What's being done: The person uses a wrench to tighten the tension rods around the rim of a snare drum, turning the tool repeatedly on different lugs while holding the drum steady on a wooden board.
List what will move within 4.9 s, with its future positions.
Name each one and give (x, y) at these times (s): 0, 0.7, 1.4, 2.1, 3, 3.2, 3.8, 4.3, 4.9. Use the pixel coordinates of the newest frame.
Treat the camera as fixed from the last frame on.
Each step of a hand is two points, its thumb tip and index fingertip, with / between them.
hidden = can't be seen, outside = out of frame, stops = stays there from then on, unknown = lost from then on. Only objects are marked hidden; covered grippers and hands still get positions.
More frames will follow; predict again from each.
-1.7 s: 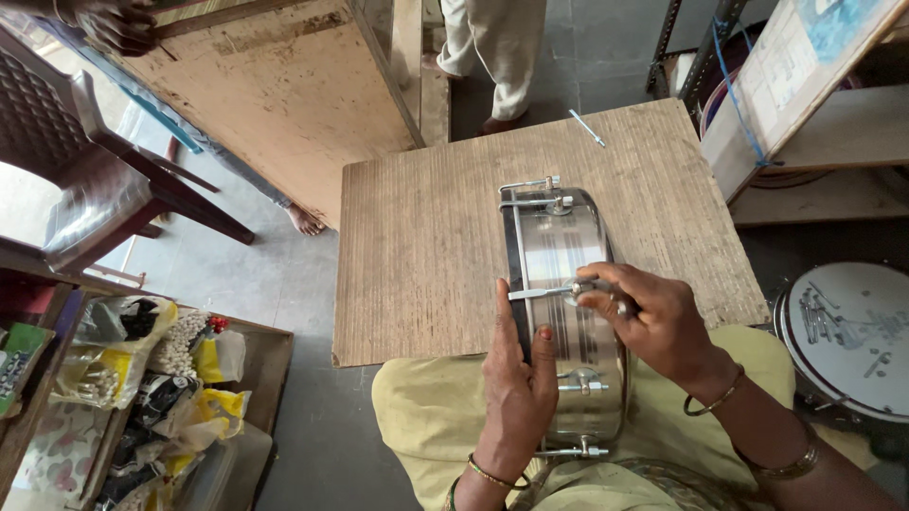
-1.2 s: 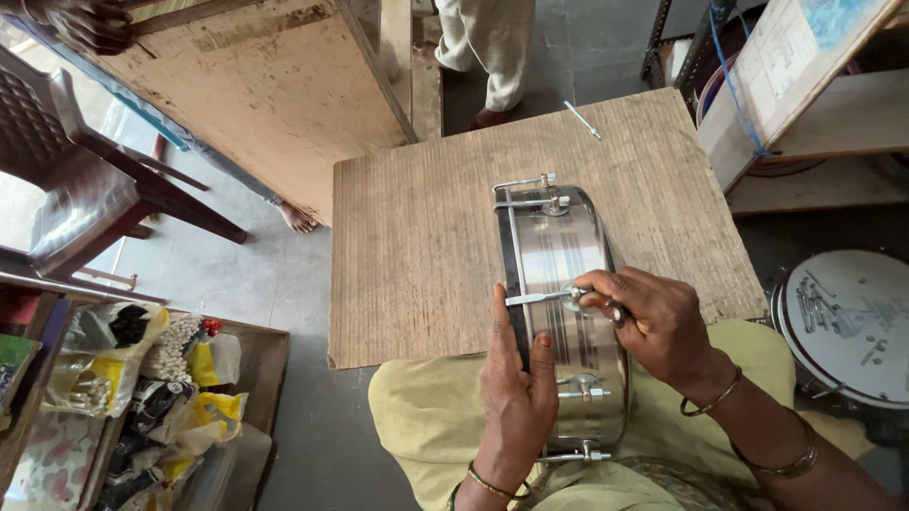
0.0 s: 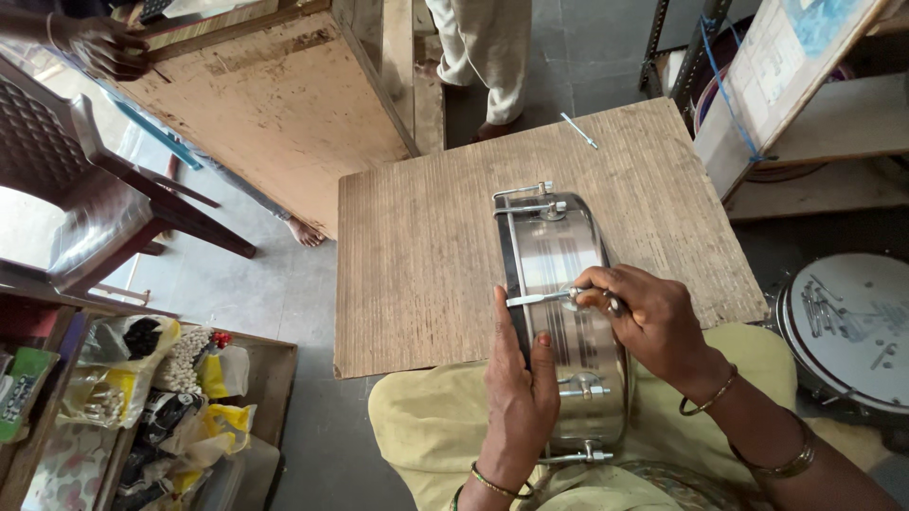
chrome snare drum: (562, 319) (568, 326) (569, 325) (594, 342) (589, 337) (573, 313) (565, 299) (573, 287) (538, 284)
silver open-end wrench: (609, 301) (617, 300) (623, 292) (650, 263) (618, 218) (625, 216) (597, 268) (701, 278) (673, 284)
left hand: (542, 337)/(493, 289) (549, 338)/(500, 288) (548, 329)/(497, 281) (571, 281)/(540, 232) (567, 271)/(537, 266) (573, 278)/(544, 268) (565, 283)/(496, 243) (567, 282)/(507, 239) (516, 288)/(465, 255)
right hand: (593, 297)/(581, 275) (592, 305)/(587, 277) (593, 291)/(590, 269) (615, 277)/(621, 241) (598, 230)/(605, 220) (600, 225)/(601, 216) (586, 268)/(577, 249) (669, 266)/(667, 261) (651, 289)/(699, 238)

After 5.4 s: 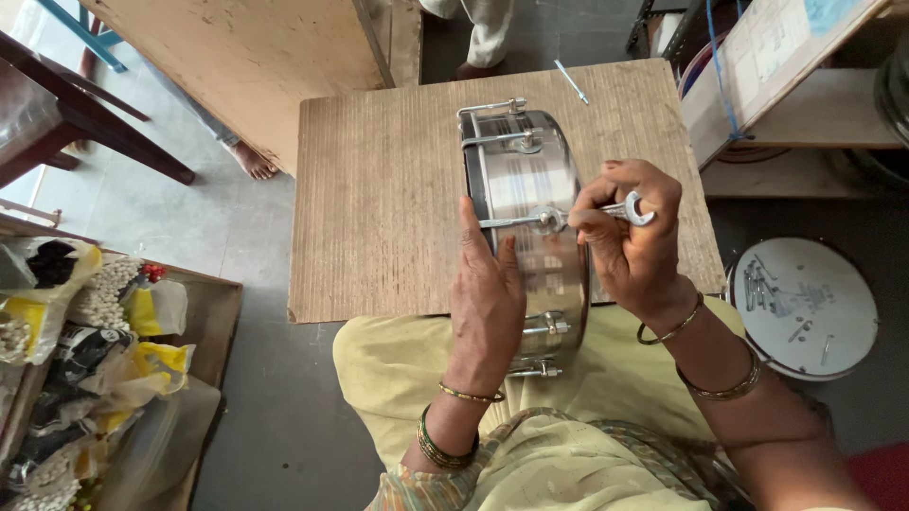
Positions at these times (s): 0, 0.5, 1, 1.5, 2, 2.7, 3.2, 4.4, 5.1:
silver open-end wrench: (602, 214) (588, 232) (583, 169) (593, 244) (614, 178) (636, 180) (589, 163) (589, 174) (583, 163)
left hand: (511, 242)/(459, 197) (508, 238)/(449, 198) (507, 243)/(463, 208) (514, 249)/(471, 211) (521, 246)/(474, 204) stops
right hand: (579, 219)/(610, 173) (569, 237)/(588, 214) (585, 144)/(586, 127) (575, 242)/(584, 230) (619, 158)/(630, 139) (649, 158)/(659, 136) (586, 124)/(580, 111) (585, 144)/(593, 96) (579, 134)/(586, 88)

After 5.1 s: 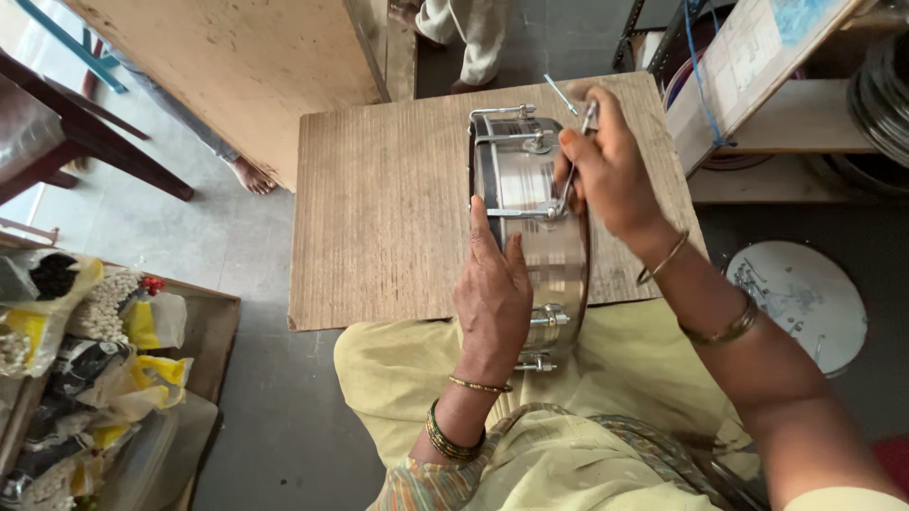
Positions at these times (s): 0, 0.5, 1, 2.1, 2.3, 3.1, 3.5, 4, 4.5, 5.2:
silver open-end wrench: (577, 158) (586, 179) (593, 202) (589, 155) (604, 184) (590, 191) (597, 153) (604, 160) (639, 204) (587, 208)
right hand: (572, 130)/(578, 87) (574, 167)/(587, 124) (582, 193)/(593, 163) (580, 132)/(580, 93) (595, 174)/(609, 137) (581, 179)/(592, 146) (587, 134)/(587, 94) (593, 130)/(581, 118) (617, 184)/(605, 186) (565, 215)/(571, 193)

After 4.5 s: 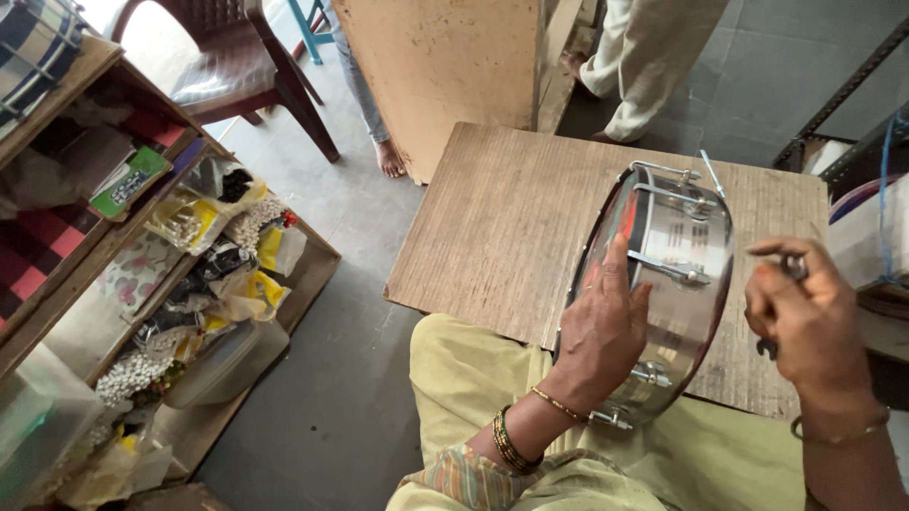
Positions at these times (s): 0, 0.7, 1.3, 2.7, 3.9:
chrome snare drum: (653, 290) (653, 290) (650, 279) (644, 318) (636, 332)
silver open-end wrench: (781, 295) (721, 279) (725, 272) (738, 359) hidden
left hand: (646, 290)/(613, 234) (645, 289)/(613, 233) (651, 275)/(611, 224) (641, 244)/(622, 201) (614, 295)/(614, 280)
right hand: (763, 267)/(748, 265) (694, 278)/(708, 260) (698, 269)/(704, 255) (694, 338)/(688, 325) (623, 343)/(614, 347)

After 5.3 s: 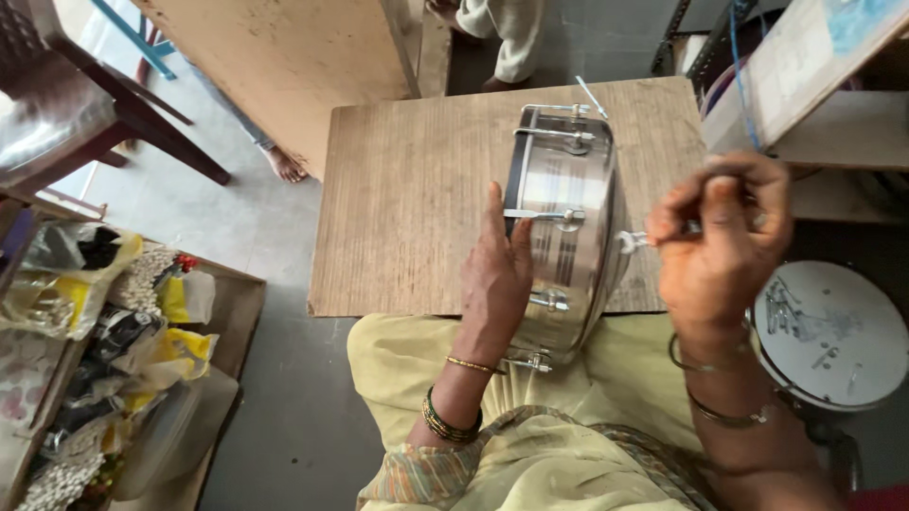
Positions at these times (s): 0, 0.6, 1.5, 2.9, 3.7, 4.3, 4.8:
silver open-end wrench: (687, 231) (609, 188) (586, 219) (617, 183) (595, 204) (587, 221) (625, 193)
left hand: (527, 225)/(489, 185) (528, 226)/(495, 196) (527, 223)/(500, 203) (519, 227)/(492, 207) stops
right hand: (722, 184)/(713, 181) (606, 142)/(617, 140) (579, 217)/(586, 200) (619, 164)/(639, 114) (588, 189)/(602, 152) (576, 220)/(588, 188) (618, 183)/(638, 140)

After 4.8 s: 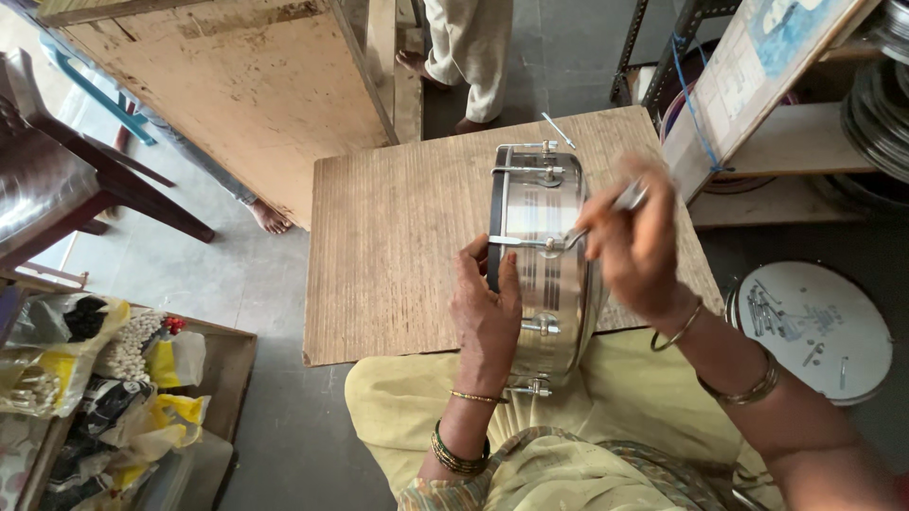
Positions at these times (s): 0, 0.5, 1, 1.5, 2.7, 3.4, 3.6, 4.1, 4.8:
silver open-end wrench: (604, 217) (571, 193) (572, 201) (590, 216) (567, 192) (560, 189) (583, 197) (584, 175) (561, 193)
right hand: (597, 208)/(610, 168) (566, 170)/(569, 135) (562, 190)/(570, 140) (579, 204)/(595, 158) (558, 170)/(560, 133) (549, 174)/(546, 134) (577, 185)/(586, 136) (576, 153)/(578, 122) (552, 188)/(557, 136)

